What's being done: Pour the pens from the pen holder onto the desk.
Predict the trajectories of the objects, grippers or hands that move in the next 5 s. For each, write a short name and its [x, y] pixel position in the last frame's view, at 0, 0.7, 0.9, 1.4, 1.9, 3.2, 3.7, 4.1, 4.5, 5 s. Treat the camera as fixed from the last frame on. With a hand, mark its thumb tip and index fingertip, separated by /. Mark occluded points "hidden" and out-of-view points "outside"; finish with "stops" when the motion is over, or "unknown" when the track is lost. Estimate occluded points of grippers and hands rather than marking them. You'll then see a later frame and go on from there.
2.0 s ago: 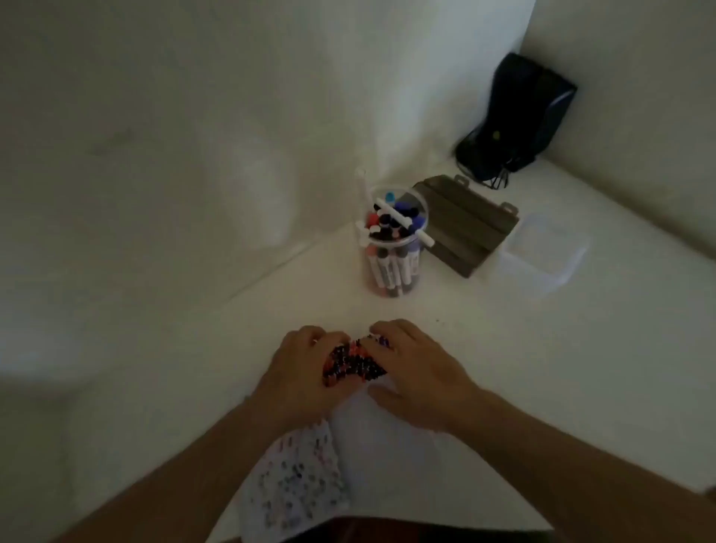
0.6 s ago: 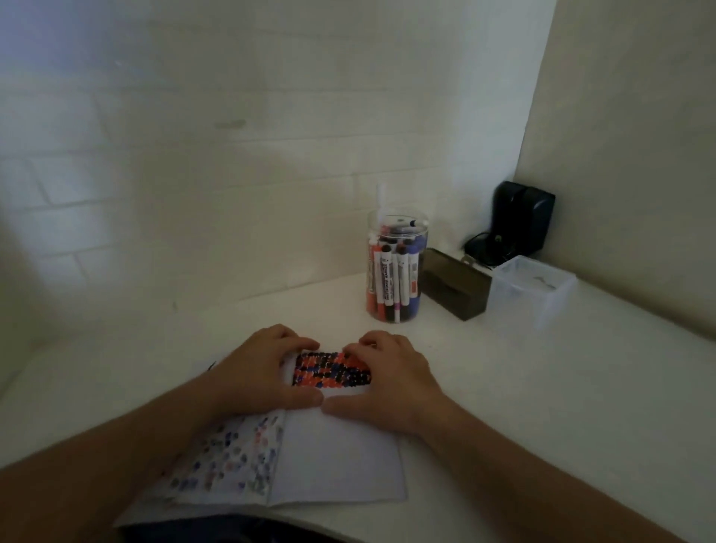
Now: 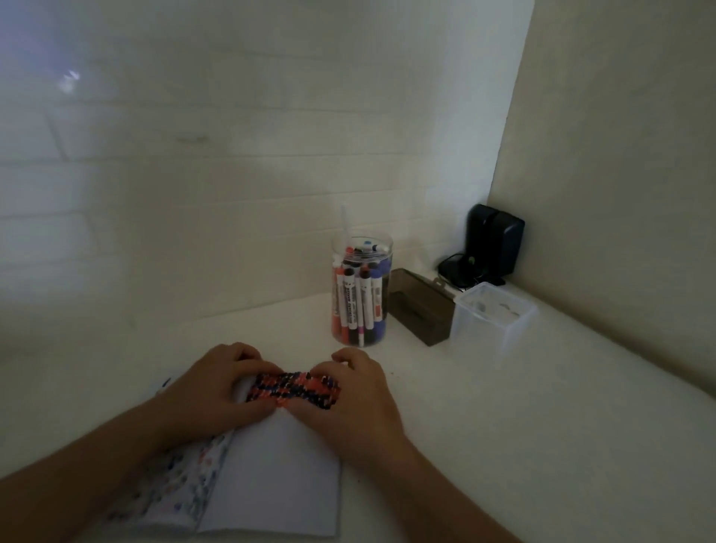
clear plastic pen jar: [360, 291] [359, 285] [351, 285] [332, 297] [332, 314] [342, 311] [330, 316] [339, 321] [374, 319] [315, 309]
bunch of assorted markers: [359, 300] [361, 287] [352, 288] [331, 302] [329, 318] [333, 315] [312, 324] [318, 328] [341, 327] [304, 318]
left hand: [272, 404]/[282, 372] [287, 357]/[288, 324] [281, 345]/[270, 293] [263, 317]/[253, 293] [266, 326]/[275, 309] [252, 325]/[261, 296] [267, 337]/[269, 309] [258, 327]/[266, 318] [261, 334]/[266, 294] [264, 330]/[269, 300]
right hand: [289, 401]/[311, 369] [322, 291]/[385, 251] [314, 302]/[349, 250] [336, 331]/[295, 265] [326, 350]/[307, 284] [329, 334]/[313, 275] [320, 350]/[303, 284] [320, 361]/[310, 286] [362, 363]/[353, 286] [302, 346]/[285, 269]

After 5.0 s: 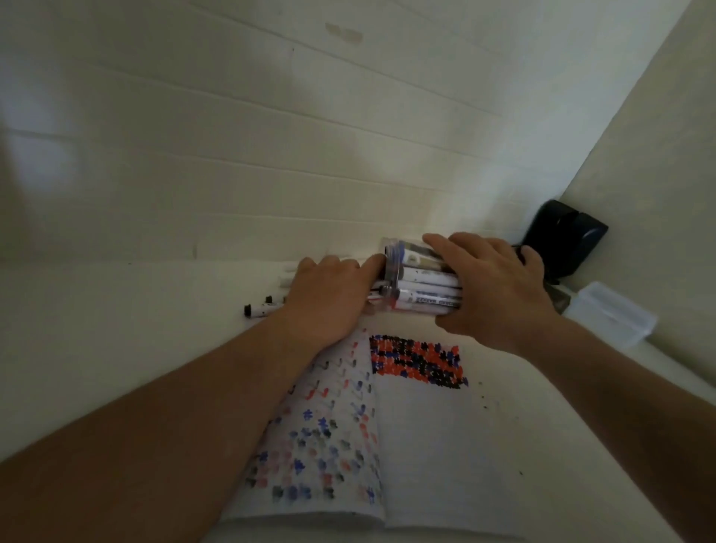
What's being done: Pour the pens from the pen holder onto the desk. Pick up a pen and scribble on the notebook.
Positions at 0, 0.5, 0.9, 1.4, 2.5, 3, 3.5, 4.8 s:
clear plastic pen jar: [442, 278] [490, 312] [512, 312] [423, 276] [568, 305] [497, 265] [524, 270] outside
bunch of assorted markers: [414, 286] [394, 297] [362, 296] [351, 284] [365, 302] [335, 293] [333, 292] [357, 294]
left hand: [368, 290]/[378, 257] [318, 262]/[329, 242] [308, 264]/[341, 218] [382, 303]/[391, 238] [330, 279]/[371, 238] [441, 367]/[457, 318] [433, 363]/[437, 330] [431, 372]/[439, 336]
right hand: [431, 318]/[429, 226] [474, 352]/[487, 264] [496, 356]/[517, 268] [415, 310]/[408, 222] [604, 353]/[563, 268] [505, 306]/[481, 227] [546, 308]/[491, 237] [671, 378]/outside

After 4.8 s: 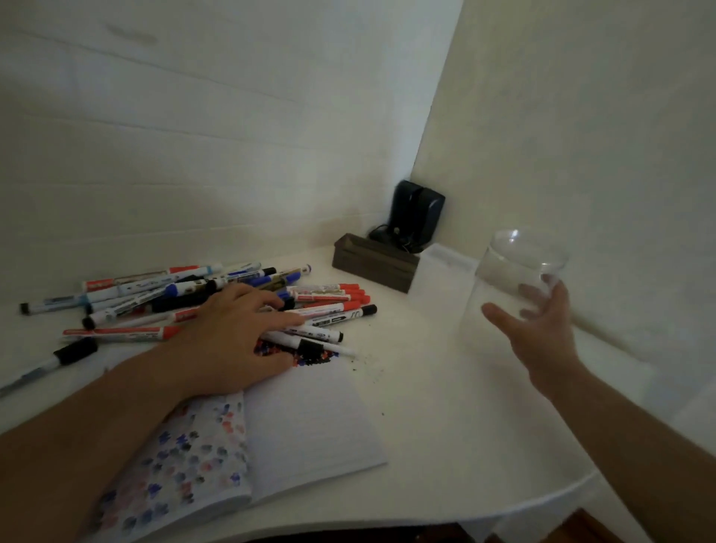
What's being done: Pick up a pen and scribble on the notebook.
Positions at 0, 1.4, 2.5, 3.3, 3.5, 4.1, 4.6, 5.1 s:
clear plastic pen jar: [512, 293] [493, 289] stops
white marker with black cap: [304, 330] [324, 302] [383, 256] [375, 316] [377, 316] [378, 316] [377, 317] [393, 301]
left hand: [293, 352]/[306, 318] [319, 323]/[306, 313] [304, 351]/[309, 339] [323, 374]/[318, 328] [322, 375]/[318, 330] [323, 373]/[320, 331] [325, 375]/[320, 332] [294, 325]/[298, 303]
right hand: [483, 305]/[536, 274] [290, 306]/[304, 310] [355, 262]/[363, 265] [340, 335]/[356, 331] [342, 336]/[356, 333] [342, 336]/[358, 333] [342, 337]/[356, 333] [362, 298]/[368, 305]

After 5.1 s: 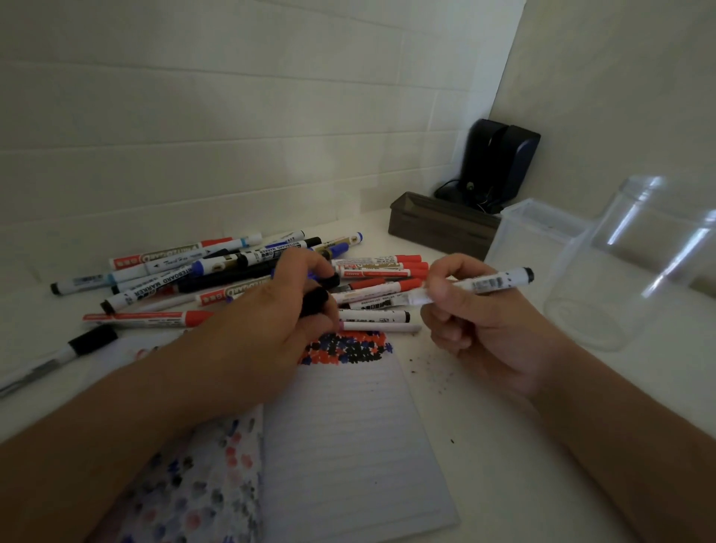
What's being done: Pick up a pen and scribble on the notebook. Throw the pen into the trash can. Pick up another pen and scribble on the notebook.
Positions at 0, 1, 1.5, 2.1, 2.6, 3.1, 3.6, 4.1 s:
white marker with black cap: [468, 287] [381, 314] [376, 321] outside outside hidden hidden hidden
thin white pen with pink band: [378, 328] hidden hidden hidden hidden hidden [374, 328] [398, 283]
left hand: [331, 315]/[334, 288] [353, 321]/[355, 304] [352, 323]/[347, 327] outside outside outside [359, 339]/[358, 321] [361, 304]/[364, 287]
right hand: [421, 282]/[431, 291] [383, 328]/[382, 308] [356, 336]/[374, 319] outside outside outside [379, 336]/[379, 325] [387, 285]/[399, 284]

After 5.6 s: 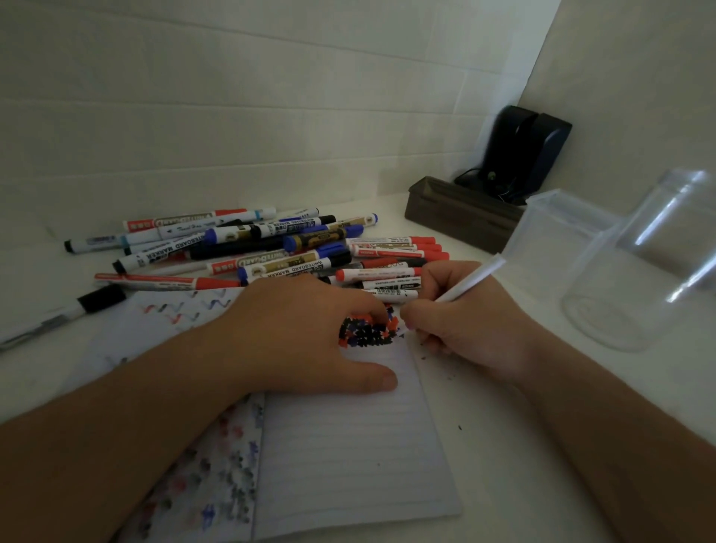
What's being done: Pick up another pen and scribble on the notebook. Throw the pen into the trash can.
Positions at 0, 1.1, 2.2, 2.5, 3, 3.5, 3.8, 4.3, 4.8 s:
thin white pen with pink band: [453, 292] [447, 297] [412, 283] [404, 280] [395, 283] [390, 300] [418, 350] outside outside
left hand: [407, 377]/[399, 306] [412, 381]/[403, 311] [356, 294]/[369, 287] [357, 288]/[370, 282] [351, 285]/[363, 289] [370, 305]/[366, 306] [417, 350]/[412, 344] outside outside
right hand: [402, 313]/[422, 318] [397, 321]/[419, 323] [452, 281]/[422, 281] [439, 276]/[431, 268] [401, 291]/[401, 283] [371, 307]/[378, 302] [434, 361]/[427, 356] outside outside

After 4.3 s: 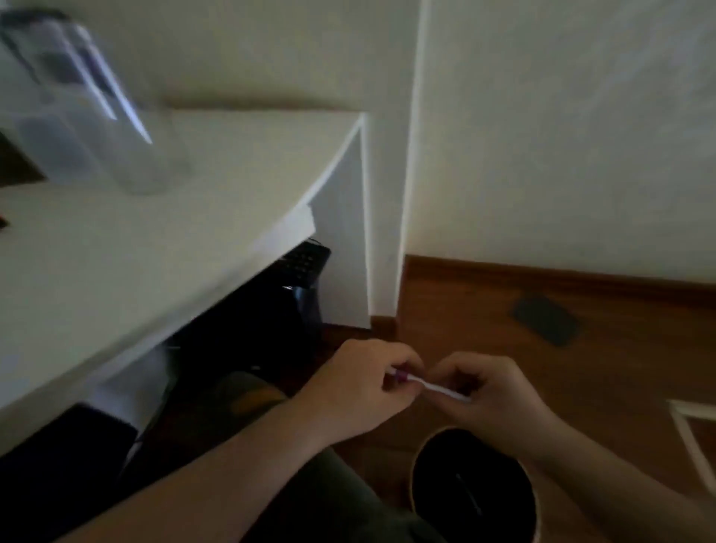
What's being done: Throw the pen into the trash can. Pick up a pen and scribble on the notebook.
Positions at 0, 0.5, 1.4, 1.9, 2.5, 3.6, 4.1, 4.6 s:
thin white pen with pink band: [427, 385] outside hidden hidden hidden hidden hidden hidden
left hand: [423, 383]/[427, 375] [455, 497]/[462, 484] outside outside outside outside stops
right hand: [423, 400]/[423, 395] outside outside outside outside outside outside outside

